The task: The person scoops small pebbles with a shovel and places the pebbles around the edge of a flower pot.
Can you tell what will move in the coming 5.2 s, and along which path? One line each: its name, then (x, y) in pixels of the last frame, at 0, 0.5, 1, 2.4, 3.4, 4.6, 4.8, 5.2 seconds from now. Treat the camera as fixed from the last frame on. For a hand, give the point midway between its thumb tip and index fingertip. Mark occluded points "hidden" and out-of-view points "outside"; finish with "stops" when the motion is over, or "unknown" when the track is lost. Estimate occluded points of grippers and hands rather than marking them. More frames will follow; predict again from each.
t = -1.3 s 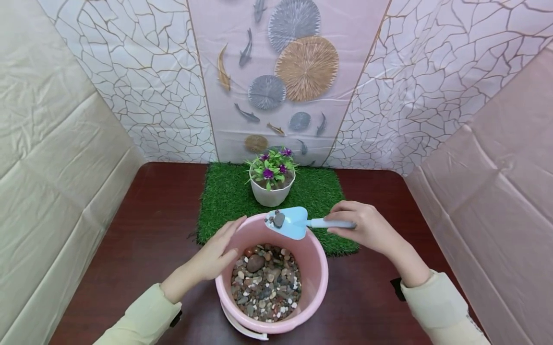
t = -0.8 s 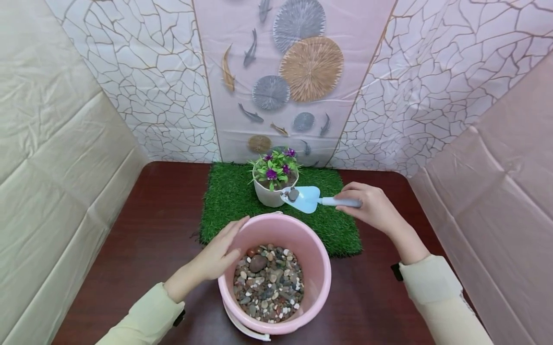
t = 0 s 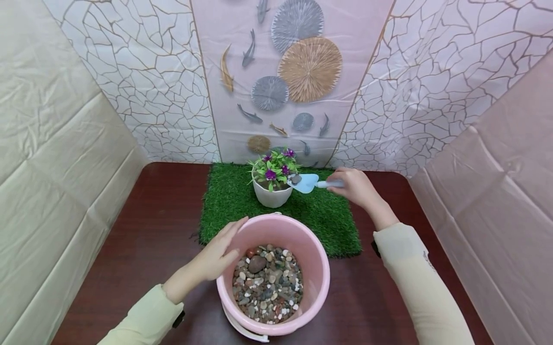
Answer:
light blue plastic shovel: (309, 183) (303, 179) (304, 177) (308, 191) (283, 256) (285, 259) (285, 259) (264, 273)
right hand: (331, 186) (322, 180) (323, 178) (340, 197) (318, 255) (307, 255) (307, 255) (294, 269)

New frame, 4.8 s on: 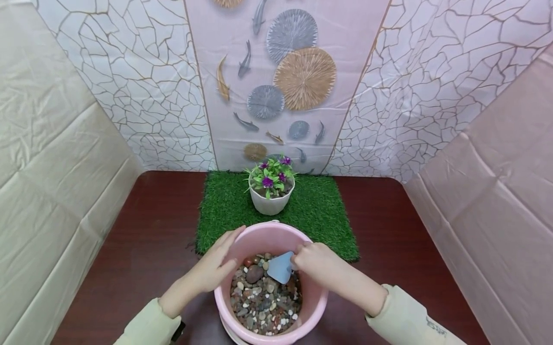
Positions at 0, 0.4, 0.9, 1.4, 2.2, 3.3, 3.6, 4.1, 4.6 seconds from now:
light blue plastic shovel: (283, 266) (262, 281) (260, 282) (257, 283) (267, 290) (266, 297) (266, 296) (264, 294) (262, 293)
right hand: (305, 262) (292, 277) (288, 278) (284, 280) (293, 282) (291, 288) (293, 284) (286, 286) (287, 287)

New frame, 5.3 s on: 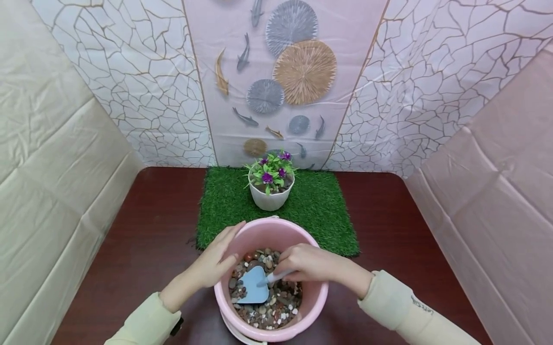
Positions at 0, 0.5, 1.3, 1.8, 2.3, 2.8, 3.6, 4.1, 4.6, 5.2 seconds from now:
light blue plastic shovel: (257, 285) (256, 278) (259, 271) (262, 264) (266, 259) (275, 250) (292, 221) (303, 205) (307, 194) (300, 194)
scoop of small pebbles: (239, 291) (238, 283) (240, 275) (242, 268) (245, 261) (253, 250) (271, 217) (283, 201) (289, 190) (282, 190)
right hand: (284, 277) (286, 272) (289, 265) (294, 260) (299, 256) (311, 247) (329, 222) (335, 208) (335, 197) (325, 195)

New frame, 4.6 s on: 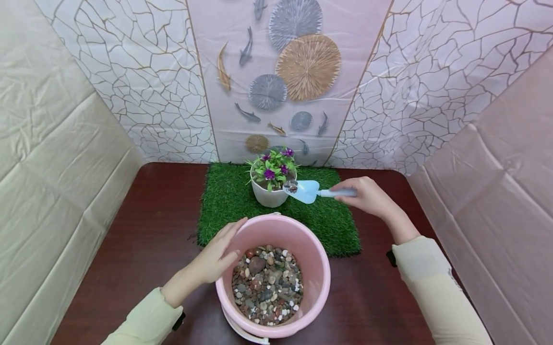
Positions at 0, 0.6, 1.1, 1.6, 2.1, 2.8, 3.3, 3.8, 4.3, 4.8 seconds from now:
light blue plastic shovel: (309, 192) (303, 191) (306, 192) (312, 187) (299, 185) (291, 183) (290, 182) (294, 182) (295, 184) (289, 182)
right hand: (338, 195) (328, 192) (333, 194) (337, 190) (323, 187) (311, 181) (308, 181) (314, 182) (315, 182) (302, 179)

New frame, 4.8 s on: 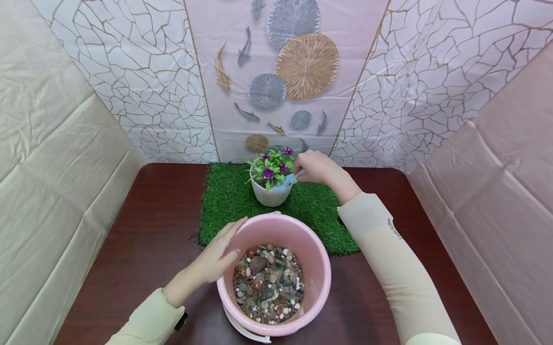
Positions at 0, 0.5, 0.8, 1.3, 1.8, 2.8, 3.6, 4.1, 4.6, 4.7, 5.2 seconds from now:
light blue plastic shovel: (289, 181) (289, 183) (292, 183) (294, 183) (304, 180) (288, 244) (285, 263) (279, 263) (274, 274) stops
right hand: (301, 178) (306, 179) (310, 179) (314, 179) (326, 179) (321, 241) (312, 260) (302, 263) (303, 270) (302, 270) (294, 273)

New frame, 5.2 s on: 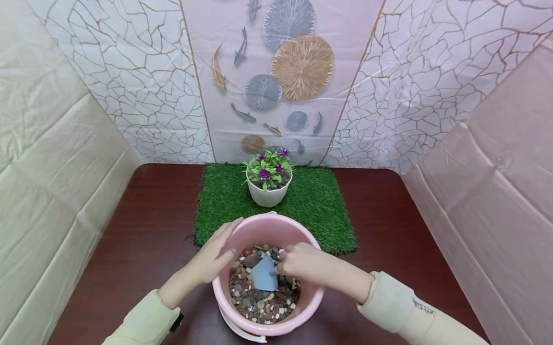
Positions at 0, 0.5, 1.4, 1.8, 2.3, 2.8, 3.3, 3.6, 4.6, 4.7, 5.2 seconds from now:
light blue plastic shovel: (266, 274) (266, 274) (261, 274) (256, 272) (255, 271) (255, 267) (254, 267) (254, 266) (260, 262) (262, 260) (266, 255)
scoop of small pebbles: hidden hidden (247, 276) (241, 276) (238, 277) (238, 273) (237, 272) (237, 271) (242, 266) (242, 264) (246, 257)
right hand: (290, 273) (293, 270) (288, 269) (281, 267) (281, 267) (282, 265) (283, 263) (284, 261) (292, 258) (293, 256) (300, 252)

